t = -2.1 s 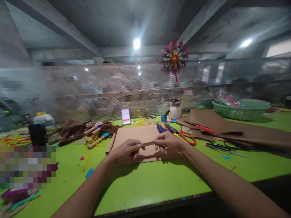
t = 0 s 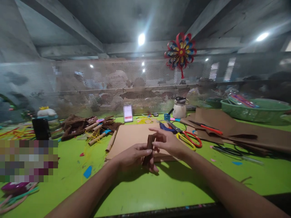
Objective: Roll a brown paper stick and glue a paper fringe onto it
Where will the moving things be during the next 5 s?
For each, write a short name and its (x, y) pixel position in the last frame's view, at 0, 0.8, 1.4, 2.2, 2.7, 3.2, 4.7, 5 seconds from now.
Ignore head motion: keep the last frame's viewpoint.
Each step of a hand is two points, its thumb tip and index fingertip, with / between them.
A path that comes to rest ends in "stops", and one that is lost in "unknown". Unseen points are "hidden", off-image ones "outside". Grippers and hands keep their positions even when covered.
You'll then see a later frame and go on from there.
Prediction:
pleated brown paper strip: (149, 148) (149, 154) (150, 152) (146, 139) (142, 137) (140, 143) (143, 146) (143, 146)
yellow-handled scissors: (182, 137) (182, 137) (182, 137) (180, 138) (179, 138) (182, 132) (174, 148) (175, 148)
left hand: (152, 150)/(156, 155) (150, 143)/(160, 156) (148, 142)/(158, 150) (149, 144)/(152, 138) (145, 136)/(148, 135) (145, 139)/(151, 141) (150, 144)/(147, 153) (150, 144)/(146, 153)
right hand: (153, 144)/(149, 129) (154, 145)/(149, 137) (155, 143)/(152, 136) (161, 128)/(161, 131) (182, 140)/(180, 135) (179, 134)/(173, 125) (170, 154)/(164, 141) (171, 153)/(165, 142)

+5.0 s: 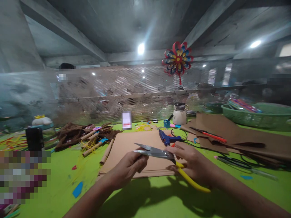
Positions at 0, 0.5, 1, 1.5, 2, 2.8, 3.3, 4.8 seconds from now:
pleated brown paper strip: (140, 160) (142, 160) (139, 161) (140, 166) (139, 169) (142, 165) (138, 161) (132, 156)
yellow-handled scissors: (175, 162) (178, 153) (178, 149) (171, 161) (172, 161) (187, 146) (187, 148) (191, 153)
left hand: (148, 158)/(144, 169) (149, 157)/(155, 154) (145, 154)/(152, 152) (148, 156)/(149, 164) (149, 155)/(151, 163) (150, 157)/(151, 157) (149, 154)/(148, 154) (133, 142)/(133, 147)
right hand: (171, 167)/(165, 155) (175, 151)/(170, 145) (178, 153)/(168, 140) (177, 164)/(161, 148) (174, 164)/(162, 150) (189, 146)/(186, 141) (187, 145)/(182, 141) (135, 170)/(136, 169)

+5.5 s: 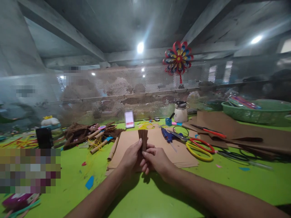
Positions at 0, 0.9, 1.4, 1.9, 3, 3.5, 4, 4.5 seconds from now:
pleated brown paper strip: (143, 144) (149, 152) (148, 148) (148, 148) (138, 143) (138, 144) (136, 143) (131, 141)
thin yellow string: hidden hidden hidden hidden (148, 123) (146, 124) (145, 121) (132, 151)
left hand: (143, 141)/(153, 146) (152, 149)/(152, 151) (151, 149)/(151, 153) unknown
right hand: (142, 152)/(143, 158) (148, 145)/(150, 136) (147, 146)/(149, 144) (152, 147)/(148, 138) (152, 122)/(153, 121) (149, 124)/(151, 123) (144, 115)/(145, 117) (135, 158)/(134, 160)

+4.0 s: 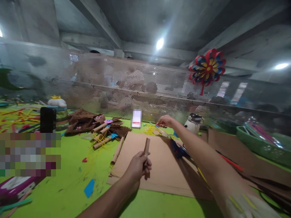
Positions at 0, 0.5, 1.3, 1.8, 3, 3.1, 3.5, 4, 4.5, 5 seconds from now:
pleated brown paper strip: (146, 151) (143, 148) (140, 140) (146, 142) (171, 163) (172, 164) (175, 164) (171, 160) (169, 164) (172, 161)
thin yellow string: (156, 126) (143, 162) (144, 205) (151, 203) (175, 164) (175, 164) (177, 163) (180, 183) (177, 186) (178, 186)
left hand: (148, 154)/(149, 154) (147, 151)/(148, 150) (140, 146)/(143, 144) (148, 149)/(150, 148) (173, 171)/(174, 174) (173, 172)/(175, 175) (172, 166)/(175, 176) (171, 166)/(171, 174) (172, 167)/(171, 173) (172, 169)/(168, 173)
right hand: (156, 119)/(156, 121) (146, 172)/(145, 174) outside unknown

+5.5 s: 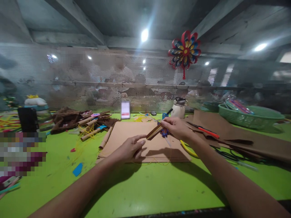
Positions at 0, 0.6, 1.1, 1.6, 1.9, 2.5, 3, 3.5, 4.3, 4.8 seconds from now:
pleated brown paper strip: (155, 132) (153, 138) (147, 149) (150, 148) (151, 143) (150, 137) (140, 131) (139, 133) (124, 130) (129, 132)
thin yellow string: (155, 133) (153, 138) (147, 149) (152, 147) (152, 143) (150, 150) (136, 154) (137, 148) (126, 163) (132, 161)
left hand: (149, 141)/(149, 140) (140, 145)/(148, 138) (149, 141)/(157, 148) (152, 143)/(160, 148) (154, 143)/(157, 156) (149, 140)/(154, 146) (141, 132)/(144, 139) (142, 133)/(146, 135) (126, 132)/(129, 133) (131, 133)/(132, 136)
right hand: (162, 123)/(162, 130) (158, 128)/(161, 137) (151, 137)/(153, 145) (153, 137)/(156, 145) (154, 133)/(156, 141) (158, 127)/(160, 133) (151, 133)/(148, 137) (145, 152)/(141, 151) (132, 186)/(131, 181) (167, 120)/(168, 127)

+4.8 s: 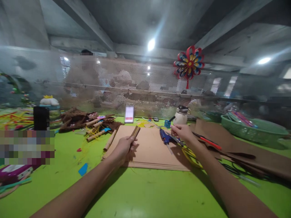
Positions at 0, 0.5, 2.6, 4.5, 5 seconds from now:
thin yellow string: (135, 165) (132, 167) (135, 174) (135, 186) (134, 176)
blue hot glue gun: (165, 137) (165, 137) (165, 137) (153, 149) (161, 134)
left hand: (136, 137)/(136, 140) (141, 139)/(141, 145) (133, 134)/(135, 134) (137, 138)/(139, 141) (138, 140)/(139, 143)

